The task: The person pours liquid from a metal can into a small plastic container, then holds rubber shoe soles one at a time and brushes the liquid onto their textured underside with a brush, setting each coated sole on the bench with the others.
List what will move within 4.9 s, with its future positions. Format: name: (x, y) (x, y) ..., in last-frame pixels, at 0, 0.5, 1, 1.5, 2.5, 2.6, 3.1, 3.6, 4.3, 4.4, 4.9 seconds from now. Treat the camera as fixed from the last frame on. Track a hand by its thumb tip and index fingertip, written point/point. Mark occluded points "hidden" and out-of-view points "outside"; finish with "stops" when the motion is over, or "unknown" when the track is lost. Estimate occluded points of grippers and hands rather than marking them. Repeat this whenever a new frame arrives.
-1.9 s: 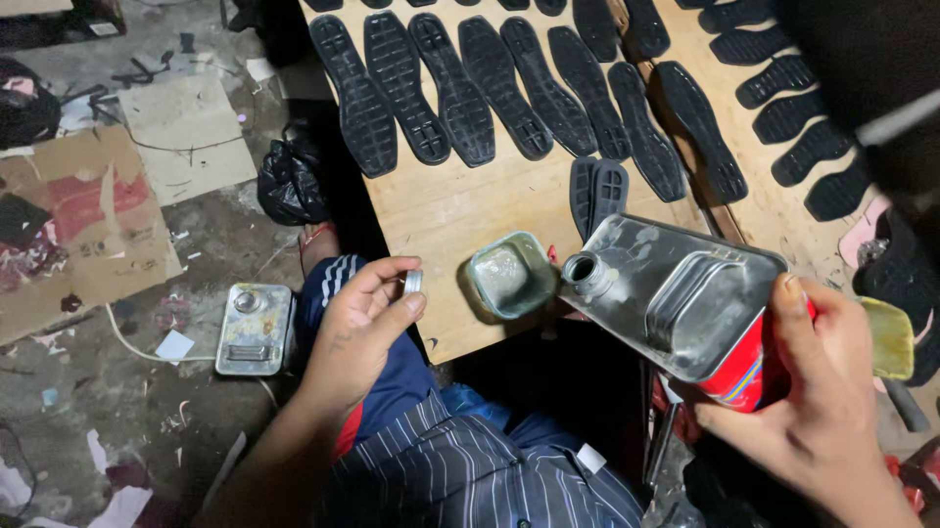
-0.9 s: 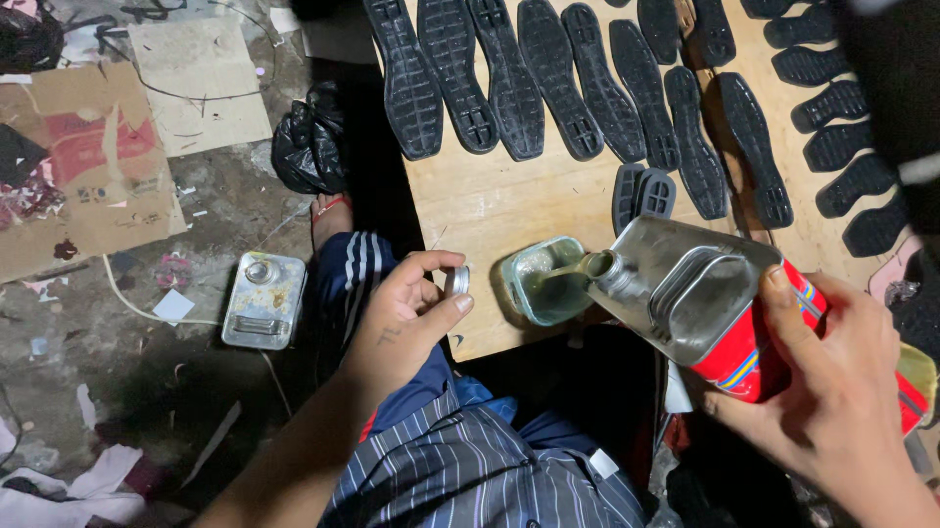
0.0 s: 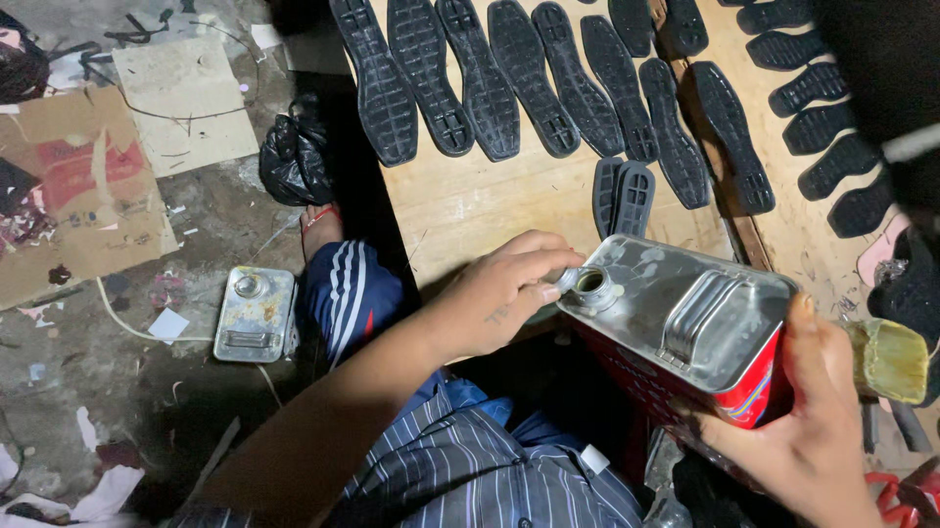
red metal can: (679, 337) (623, 378) (519, 412) (437, 319) (546, 516) (528, 507) (344, 420) (354, 352) hidden hidden hidden
small silver screw cap: (567, 279) (469, 269) (354, 283) (343, 250) (526, 395) (518, 401) (380, 358) (367, 317) hidden hidden hidden
left hand: (553, 292)/(577, 262) (469, 291)/(486, 246) (367, 305)/(363, 258) (337, 262)/(350, 229) unknown
right hand: (691, 414)/(804, 293) (616, 447)/(759, 363) (517, 480)/(635, 414) (435, 396)/(522, 305) outside outside (331, 416)/(423, 416) (319, 369)/(396, 374) (375, 440)/(401, 428) (395, 445)/(414, 433) (548, 403)/(566, 398)

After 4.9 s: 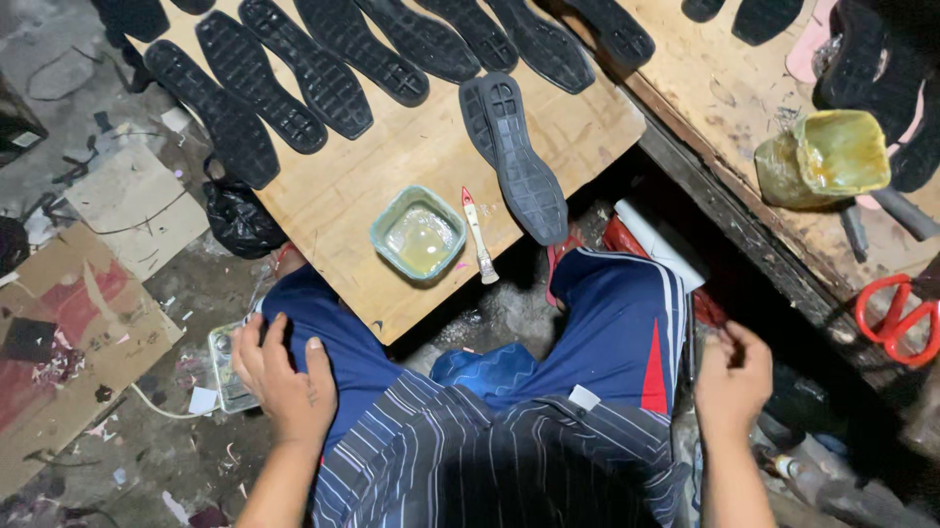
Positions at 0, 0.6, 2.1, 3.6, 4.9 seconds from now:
dark grey rubber shoe sole: (521, 158) (530, 142) (353, 409) (414, 428) (403, 438)
red-tipped cream paintbrush: (477, 235) (477, 235) (506, 213) (530, 321) (482, 286)
left hand: (317, 335)/(283, 306) (341, 338)/(321, 310) (306, 362)/(359, 324) (391, 442)/(400, 328) (387, 433)/(396, 354)
right hand: (702, 328)/(716, 318) (588, 192)/(588, 176) (492, 224)/(497, 213) (528, 325)/(529, 305) (472, 296)/(470, 279)

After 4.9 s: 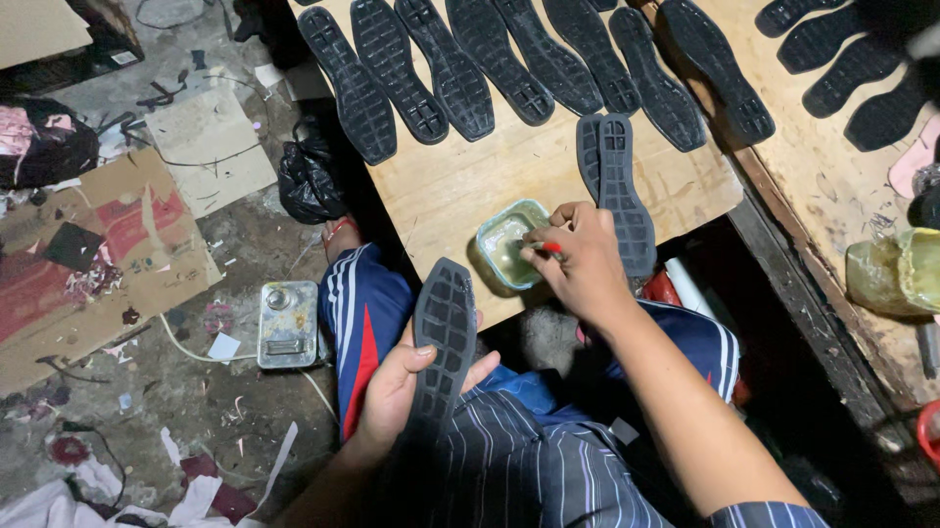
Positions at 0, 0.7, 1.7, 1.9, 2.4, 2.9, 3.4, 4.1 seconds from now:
dark grey rubber shoe sole: (436, 367) (434, 345) (480, 352) (480, 351) (479, 367) (463, 367) (470, 369) (476, 378)
red-tipped cream paintbrush: (543, 246) (584, 266) (596, 284) (567, 329) (595, 296) (627, 306) (604, 307) (588, 312)
left hand: (428, 354)/(447, 291) (410, 315)/(468, 279) (472, 361)/(482, 265) (473, 362)/(488, 263) (466, 371)/(494, 278) (447, 363)/(482, 278) (445, 357)/(486, 279) (425, 328)/(491, 291)
right hand: (527, 257)/(530, 240) (578, 271)/(577, 261) (587, 287)/(583, 272) (558, 325)/(559, 306) (587, 296)/(587, 279) (599, 306)/(600, 288) (581, 317)/(582, 298) (579, 308)/(581, 292)

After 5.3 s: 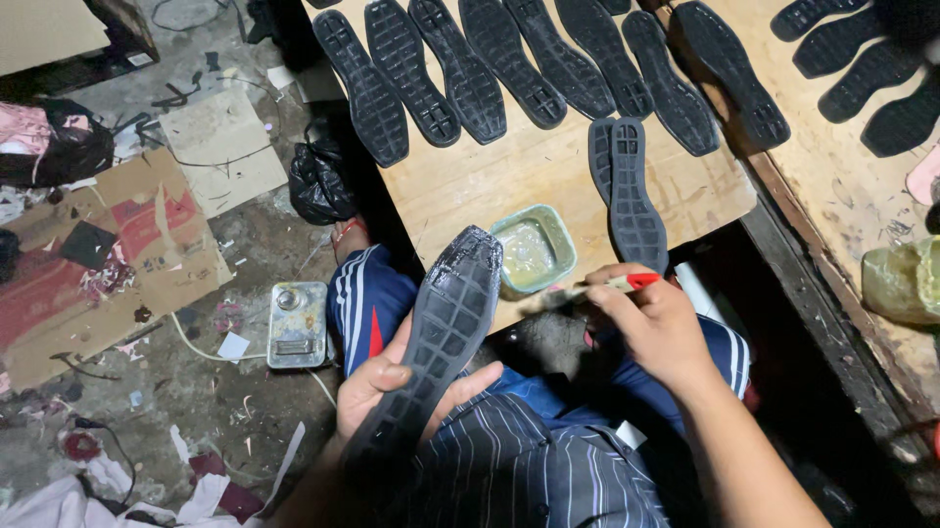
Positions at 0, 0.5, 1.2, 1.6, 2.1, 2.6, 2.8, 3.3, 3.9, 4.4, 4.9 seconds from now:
dark grey rubber shoe sole: (432, 345) (458, 352) (454, 344) (461, 332) (440, 335) (418, 340) (425, 337) (480, 306) (493, 299) (500, 272) (489, 235)
red-tipped cream paintbrush: (595, 290) (615, 285) (573, 370) (571, 404) (610, 299) (561, 267) (589, 275) (592, 354) (591, 375) (610, 393) (582, 420)
left hand: (404, 374)/(447, 290) (428, 390)/(477, 295) (433, 370)/(471, 276) (445, 359)/(471, 266) (417, 341)/(441, 258) (390, 347)/(420, 280) (402, 344)/(428, 276) (447, 353)/(489, 257) (460, 350)/(497, 251) (471, 316)/(492, 216) (467, 290)/(472, 180)
right hand: (601, 286)/(595, 275) (600, 301)/(600, 279) (560, 377)/(563, 356) (549, 404)/(554, 380) (589, 311)/(586, 291) (548, 278)/(554, 261) (578, 290)/(582, 270) (592, 378)/(594, 360) (587, 398)/(582, 378) (588, 404)/(591, 381) (573, 443)/(574, 421)

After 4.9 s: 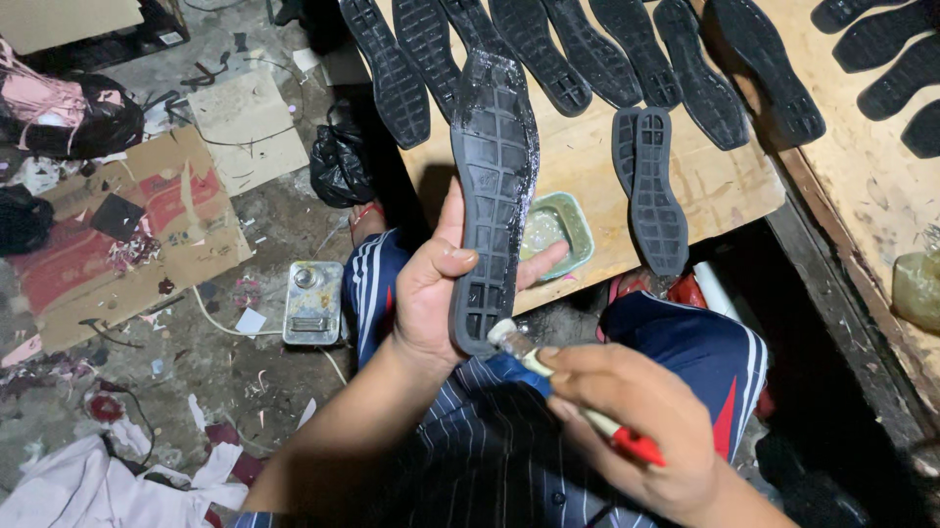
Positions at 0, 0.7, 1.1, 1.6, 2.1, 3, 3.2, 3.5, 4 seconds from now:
dark grey rubber shoe sole: (492, 208) (538, 227) (527, 224) (446, 206) (438, 268) (511, 236) (508, 239) (516, 224) (495, 238)
red-tipped cream paintbrush: (576, 396) (582, 360) (580, 384) (633, 270) (566, 252) (610, 319) (609, 360) (589, 358) (596, 408)
left hand: (466, 261)/(478, 153) (502, 259)/(532, 169) (493, 252)/(518, 160) (407, 234)/(432, 146) (400, 279)/(422, 204) (456, 255)/(507, 187) (450, 252)/(512, 185) (441, 225)/(520, 176) (411, 219)/(494, 172)
right hand: (566, 419)/(566, 396) (579, 383)/(575, 358) (578, 404)/(574, 383) (612, 282)/(617, 264) (554, 258)/(563, 243) (593, 332)/(597, 312) (591, 358)/(596, 335) (568, 372)/(565, 348) (582, 412)/(579, 386)

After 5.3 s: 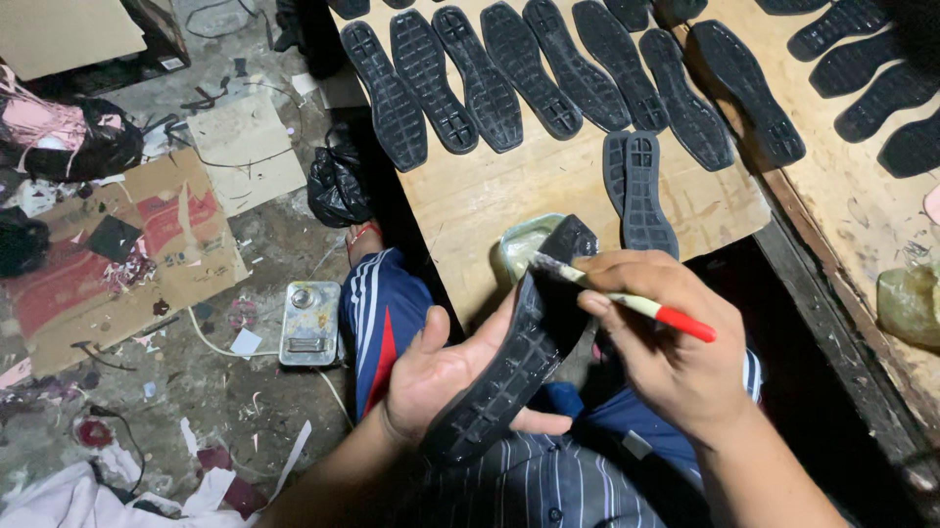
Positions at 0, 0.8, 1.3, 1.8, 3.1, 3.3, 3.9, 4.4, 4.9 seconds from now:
dark grey rubber shoe sole: (517, 349) (429, 323) (478, 340) (503, 345) (501, 270) (483, 254) (472, 251) (491, 294) (398, 342)
red-tipped cream paintbrush: (620, 296) (566, 270) (648, 301) (590, 345) (532, 406) (545, 435) (559, 438) (543, 405) (579, 268)
left hand: (431, 302)/(539, 281) (326, 331)/(427, 256) (419, 343)/(477, 264) (461, 353)/(506, 270) (421, 229)/(491, 193) (404, 213)/(468, 171) (385, 223)/(460, 179) (415, 271)/(490, 233) (252, 342)/(413, 246)
right hand: (588, 309)/(598, 287) (561, 279)/(564, 262) (640, 303)/(637, 286) (578, 356)/(576, 334) (527, 426)/(519, 400) (540, 444)/(527, 426) (544, 444)/(540, 425) (531, 397)/(528, 381) (575, 278)/(580, 260)

